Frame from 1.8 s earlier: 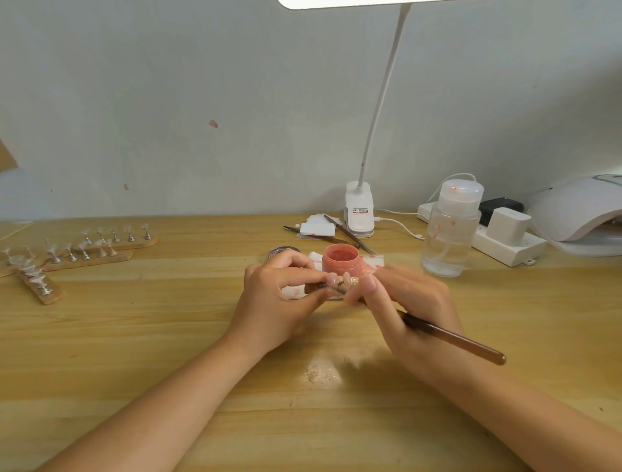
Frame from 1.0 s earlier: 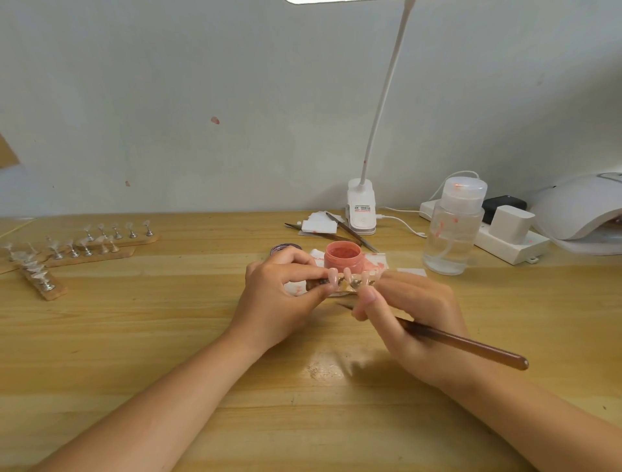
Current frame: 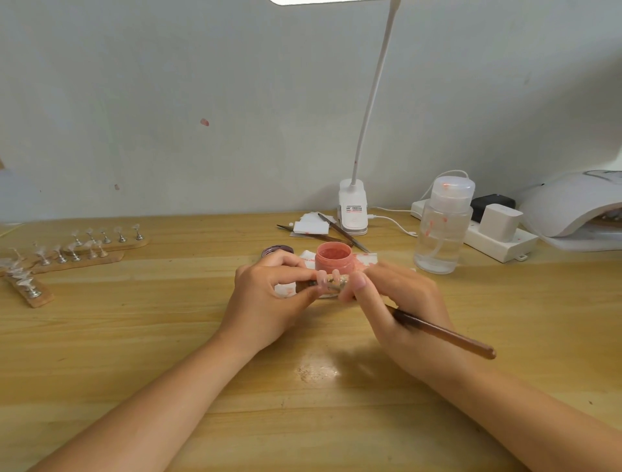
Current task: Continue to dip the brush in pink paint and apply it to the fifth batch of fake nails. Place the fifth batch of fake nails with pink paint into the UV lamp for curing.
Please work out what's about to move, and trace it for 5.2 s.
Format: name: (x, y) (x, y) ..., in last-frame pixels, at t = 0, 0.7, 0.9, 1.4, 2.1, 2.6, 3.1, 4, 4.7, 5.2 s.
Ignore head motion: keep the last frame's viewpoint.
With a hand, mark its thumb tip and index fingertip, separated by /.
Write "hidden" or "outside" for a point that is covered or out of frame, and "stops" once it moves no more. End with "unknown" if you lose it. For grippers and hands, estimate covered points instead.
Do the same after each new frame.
brown nail brush: (412, 320) (418, 314) (445, 304) (439, 315) (455, 305) (468, 291) (463, 280) (411, 301) stops
wooden holder with pink fake nails: (332, 285) (332, 286) (335, 287) (336, 288) (343, 287) (344, 287) (345, 287) (347, 287) (351, 274) (401, 275)
left hand: (331, 283)/(333, 267) (333, 280)/(333, 270) (327, 286)/(332, 282) (322, 291)/(327, 287) (323, 294)/(325, 289) (324, 295)/(325, 289) (326, 294)/(327, 289) (326, 288)/(320, 262) (321, 291)/(327, 272) (373, 293)/(370, 252)
right hand: (355, 268)/(334, 293) (368, 264)/(350, 294) (399, 255)/(370, 290) (386, 265)/(370, 302) (406, 253)/(384, 297) (429, 245)/(400, 285) (412, 243)/(408, 263) (372, 301)/(369, 283) (392, 280)/(389, 260) (435, 282)/(432, 268)

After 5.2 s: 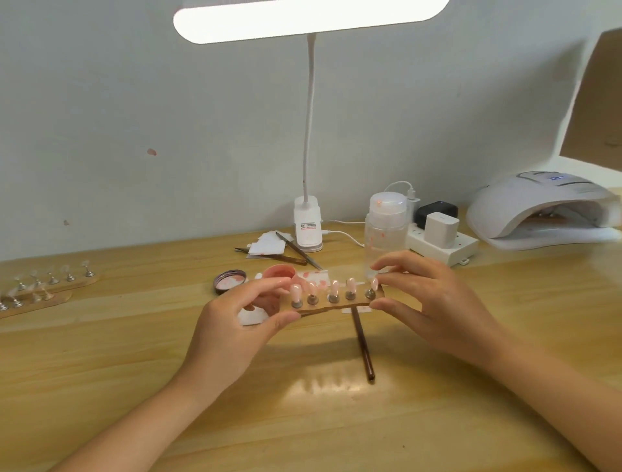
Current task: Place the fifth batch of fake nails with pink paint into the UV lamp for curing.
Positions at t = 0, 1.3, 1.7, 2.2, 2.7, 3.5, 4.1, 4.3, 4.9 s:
wooden holder with pink fake nails: (332, 297) (601, 232) (576, 236) (551, 226) (550, 224) stops
wooden holder with pink fake nails: (546, 216) (546, 216) (546, 216) (546, 216) (555, 219) (564, 221) outside outside outside
left hand: (302, 319)/(297, 279) (565, 221)/(547, 212) (568, 237)/(547, 224) (549, 237)/(553, 218) (561, 242)/(562, 223) (565, 250)/(564, 221) stops
right hand: (366, 301)/(368, 284) outside (595, 242)/(597, 258) (551, 224)/(587, 246) (560, 217)/(560, 216) (567, 217)/(570, 226) outside outside outside

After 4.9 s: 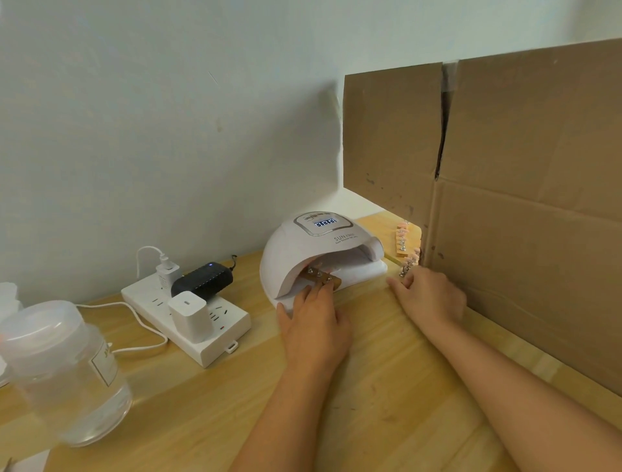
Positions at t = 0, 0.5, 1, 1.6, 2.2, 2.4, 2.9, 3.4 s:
wooden holder with pink fake nails: (319, 276) (319, 276) (322, 275) (324, 263) hidden hidden hidden hidden
wooden holder with pink fake nails: (409, 268) (413, 257) (409, 255) (409, 255) (409, 255) (409, 255) hidden hidden
left hand: (335, 305)/(333, 269) (332, 305)/(333, 271) (326, 303)/(328, 281) (324, 303)/(323, 273) (328, 304)/(330, 287) (323, 309)/(322, 276) stops
right hand: (389, 270)/(405, 287) (397, 269)/(398, 248) (335, 293)/(325, 287) (336, 265)/(330, 259) (338, 266)/(343, 279) (328, 216)/(314, 201) (326, 214)/(309, 212) (324, 215)/(308, 211)

